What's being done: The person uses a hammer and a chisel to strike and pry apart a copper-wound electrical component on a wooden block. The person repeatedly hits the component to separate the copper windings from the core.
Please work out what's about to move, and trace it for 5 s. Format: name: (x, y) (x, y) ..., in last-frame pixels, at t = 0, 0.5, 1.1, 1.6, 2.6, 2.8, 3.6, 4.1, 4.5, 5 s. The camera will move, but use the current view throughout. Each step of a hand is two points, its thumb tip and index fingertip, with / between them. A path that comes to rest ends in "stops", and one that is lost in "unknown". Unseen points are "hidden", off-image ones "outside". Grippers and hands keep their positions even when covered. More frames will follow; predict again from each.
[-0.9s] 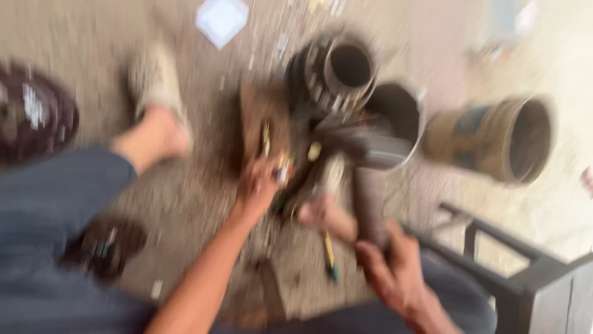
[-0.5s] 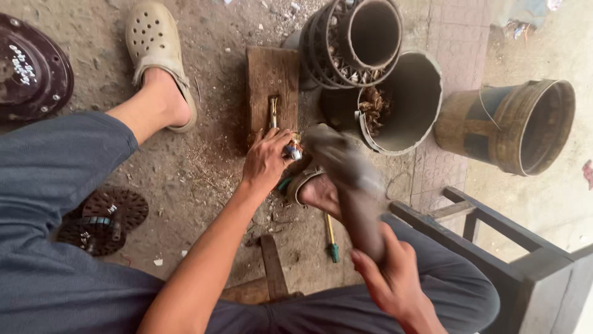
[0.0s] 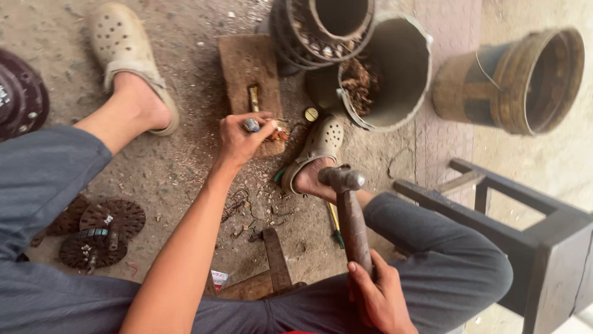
ball-peen hammer with wooden handle: (352, 227) (334, 212) (304, 189) (359, 192) (305, 180) (317, 198) (340, 223) (343, 229) (341, 232) (340, 234)
blue-handled chisel: (257, 125) (270, 143) (287, 143) (269, 120) (268, 135) (267, 131) (197, 92) (241, 110) (256, 108) (272, 92)
left hand: (272, 124)/(270, 120) (286, 135)/(276, 128) (285, 150)/(279, 140) (274, 129)/(270, 115) (277, 144)/(277, 131) (273, 140)/(271, 127) (189, 75)/(190, 72) (241, 106)/(242, 101) (261, 111)/(260, 105) (274, 98)/(269, 85)
right hand: (353, 262)/(354, 267) (339, 262)/(347, 246) (317, 230)/(329, 202) (354, 227)/(350, 229) (312, 218)/(326, 211) (316, 231)/(320, 233) (335, 239)/(336, 249) (334, 248)/(332, 254) (332, 251)/(332, 256) (331, 252)/(330, 256)

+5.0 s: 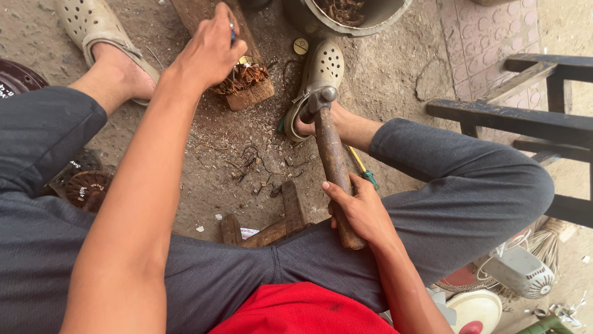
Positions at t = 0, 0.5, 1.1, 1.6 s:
ball-peen hammer with wooden handle: (334, 164) (335, 161) (307, 168) (272, 138)
blue-handled chisel: (233, 35) (189, 40) (175, 20) outside
left hand: (236, 41)/(228, 29) (190, 26)/(186, 12) (185, 4)/outside (127, 17)/outside
right hand: (324, 183)/(330, 190) (325, 183)/(331, 189) (303, 191)/(316, 180) (294, 136)/(287, 128)

